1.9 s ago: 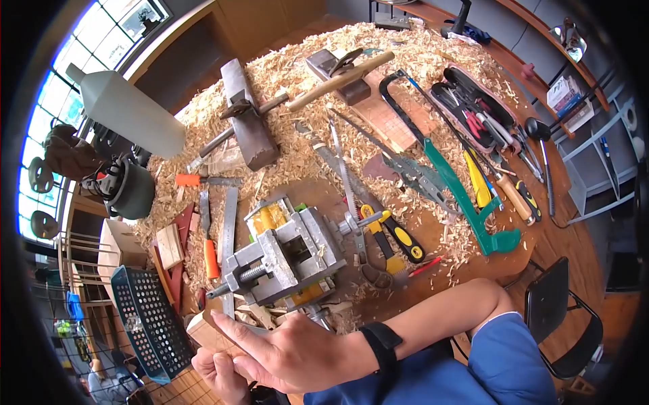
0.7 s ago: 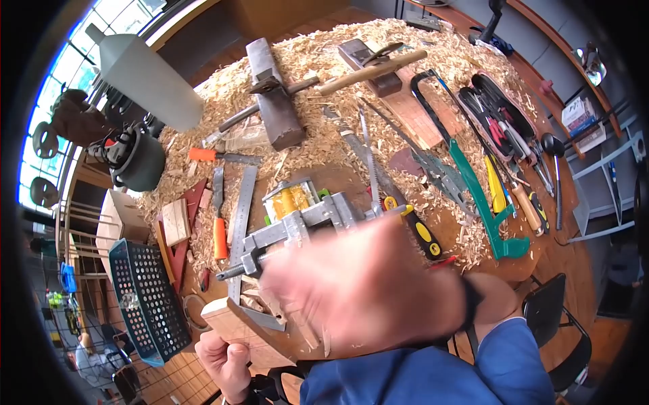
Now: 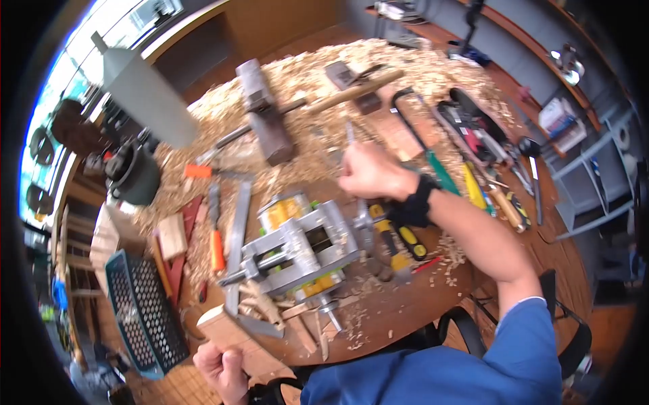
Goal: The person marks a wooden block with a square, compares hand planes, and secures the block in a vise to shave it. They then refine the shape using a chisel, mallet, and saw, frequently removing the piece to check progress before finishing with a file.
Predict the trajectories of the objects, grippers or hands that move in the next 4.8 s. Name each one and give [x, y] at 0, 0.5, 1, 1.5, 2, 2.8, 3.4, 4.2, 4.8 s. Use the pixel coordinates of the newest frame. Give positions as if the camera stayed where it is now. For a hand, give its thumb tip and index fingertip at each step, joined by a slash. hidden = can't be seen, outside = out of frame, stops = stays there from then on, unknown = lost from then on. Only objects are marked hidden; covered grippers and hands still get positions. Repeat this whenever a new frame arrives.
pencil-marked wooden block: [239, 342] [219, 343] [228, 334] [233, 339] [230, 335] [231, 334] [225, 335] [217, 332] [218, 332]
green hacksaw: [441, 172] [441, 172] [446, 188] [430, 196] [418, 208] stops
small red-handled carving tool: hidden [400, 146] [478, 225] hidden hidden [512, 154] [509, 111] [503, 112] [498, 110]
left hand: [224, 352]/[229, 346] [200, 350]/[205, 340] [206, 338]/[219, 325] [218, 337]/[229, 359] [217, 332]/[226, 355] [217, 332]/[228, 356] [210, 338]/[223, 360] [206, 336]/[219, 361] [205, 336]/[218, 361]
right hand: [349, 179]/[354, 181] [397, 119]/[396, 126] [476, 245]/[485, 231] [442, 252]/[450, 235] [434, 275]/[439, 262] [522, 173]/[522, 168] [510, 121]/[514, 116] [517, 127]/[510, 119] [510, 125]/[506, 119]

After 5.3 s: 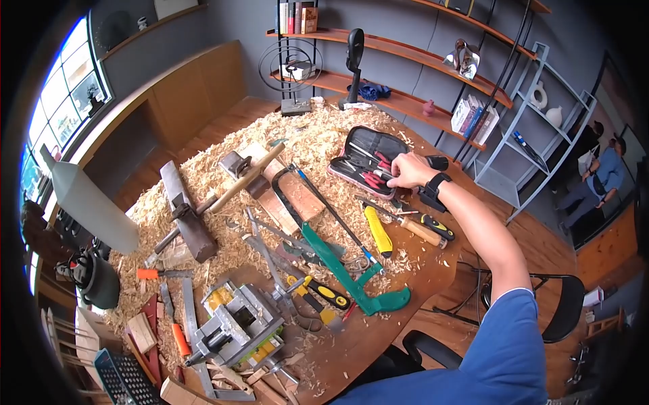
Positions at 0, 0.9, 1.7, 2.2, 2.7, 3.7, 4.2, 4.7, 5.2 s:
pencil-marked wooden block: [186, 395] [191, 399] outside outside [198, 404] [187, 400] outside outside outside
small red-handled carving tool: [383, 173] [366, 163] hidden hidden hidden hidden hidden hidden hidden
wooden-handled file: [415, 227] [415, 227] [422, 232] [401, 240] [406, 246] stops
file with black and yellow handle: [432, 224] [432, 224] [432, 224] [432, 224] [430, 221] [386, 216] [390, 223] stops
left hand: [185, 404]/outside outside outside outside outside outside outside outside outside
right hand: [392, 186]/[396, 177] [371, 167]/[378, 168] [419, 242]/[422, 232] [406, 252]/[410, 241] [432, 231]/[436, 221] [388, 225]/[389, 214] [375, 288]/[381, 283] [363, 303]/[359, 290] [328, 320]/[331, 317]

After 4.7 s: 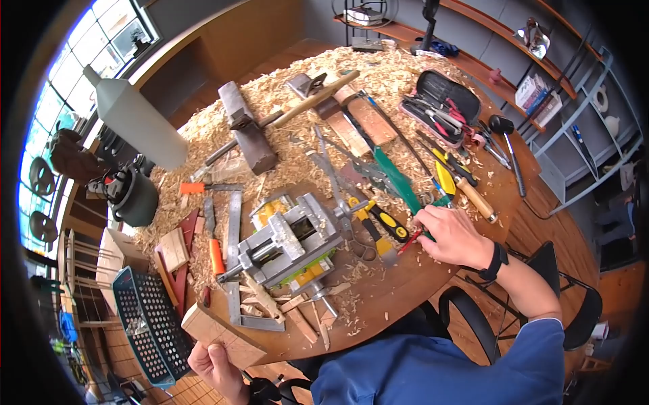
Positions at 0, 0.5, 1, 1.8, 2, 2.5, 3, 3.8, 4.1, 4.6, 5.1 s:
pencil-marked wooden block: [223, 336] [211, 343] [176, 363] [180, 373] [176, 375] [179, 362] [180, 345] [164, 362] [174, 375] [174, 381] [175, 362]
orange-handled chisel: [201, 187] [201, 187] [201, 187] [278, 140] [314, 122] [435, 80] [471, 157] [466, 165] stops
orange-handled chisel: [214, 244] [214, 244] [214, 244] [214, 244] [214, 244] [214, 244] [214, 244] [214, 244] [214, 244] [222, 255] [234, 136]
left hand: [204, 344]/[220, 343] [198, 351]/[214, 352] [159, 377]/[172, 364] [170, 387]/[183, 377] [164, 387]/[177, 374] [190, 363]/[172, 362] [183, 354]/[166, 342] [147, 376]/[165, 369] [161, 396]/[160, 370] [163, 395]/[174, 379] [186, 361]/[165, 363]
right hand: [422, 239]/[422, 225] [387, 249]/[392, 245] [300, 354]/[301, 350] [192, 190]/[190, 188] [180, 183]/[175, 180] [459, 62]/[451, 65] [484, 147]/[477, 152] [337, 286]/[330, 288] [210, 261]/[213, 256] [213, 264]/[217, 247] [233, 118]/[235, 116]

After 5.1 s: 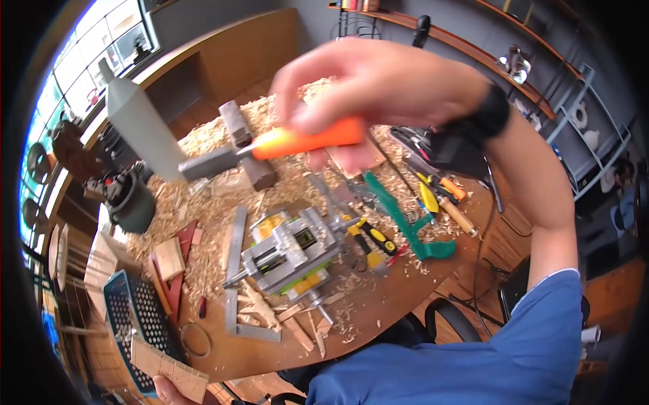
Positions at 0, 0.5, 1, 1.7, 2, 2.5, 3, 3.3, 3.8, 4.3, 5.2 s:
pencil-marked wooden block: [169, 370] [172, 351] [195, 335] [223, 334] [265, 334] [273, 286] [294, 236] [290, 238] [293, 259] [278, 309] [226, 322]
orange-handled chisel: [279, 145] [448, 168] [444, 183] [450, 183] stops
small carving knife with dark red handle: [202, 306] [202, 306] [202, 306] [202, 306] [202, 306] [202, 306] [196, 308] [200, 318] [181, 310] [239, 291] [425, 137]
left hand: [181, 369]/[159, 370] [188, 355]/[161, 352] [186, 347]/[185, 335] [211, 337]/[226, 354] [265, 337]/[267, 357] [216, 319]/[216, 324] [197, 317]/[192, 313] [202, 328]/[194, 323] [175, 333]/[174, 329] [254, 320]/[235, 300] [220, 329]/[208, 310]
right hand: [293, 130]/[279, 130] [455, 181]/[453, 170] [455, 191]/[452, 183] [336, 303]/[322, 290] [296, 362]/[231, 316] [315, 315]/[241, 265] [326, 270]/[274, 210] [320, 270]/[270, 212] [312, 284]/[277, 231] [306, 336]/[238, 296] [440, 138]/[430, 135]

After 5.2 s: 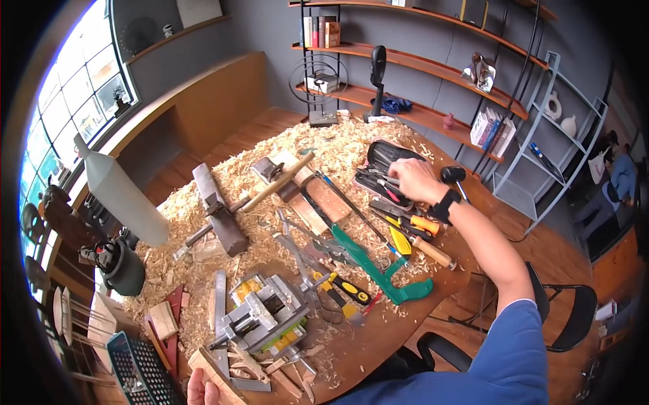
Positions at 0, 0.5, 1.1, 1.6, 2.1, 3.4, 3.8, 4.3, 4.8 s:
pencil-marked wooden block: [215, 378] [224, 374] [227, 374] [256, 371] [269, 370] hidden hidden hidden hidden
left hand: [210, 384]/[199, 368] [220, 380]/[207, 363] [224, 388]/[203, 365] [261, 383]/[238, 360] [271, 383]/[256, 362] unknown
right hand: [402, 178]/[393, 177] [362, 197]/[361, 195] [326, 302]/[333, 297] [286, 395]/[234, 362] [296, 392]/[245, 356] unknown

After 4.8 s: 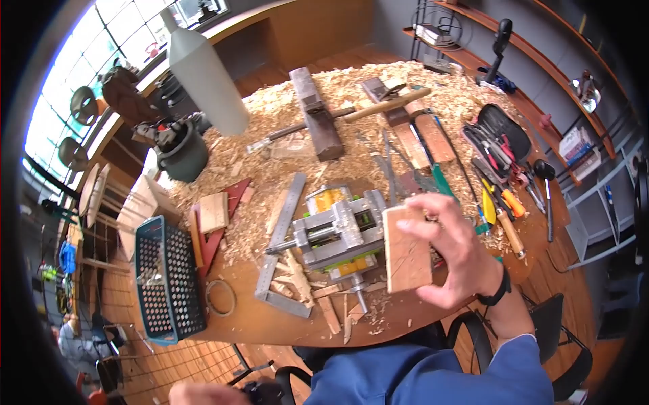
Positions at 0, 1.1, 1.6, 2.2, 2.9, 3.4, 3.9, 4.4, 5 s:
pencil-marked wooden block: hidden [324, 256] [322, 278] [330, 280] [330, 280] [332, 269] [326, 265] [323, 270] [321, 285]

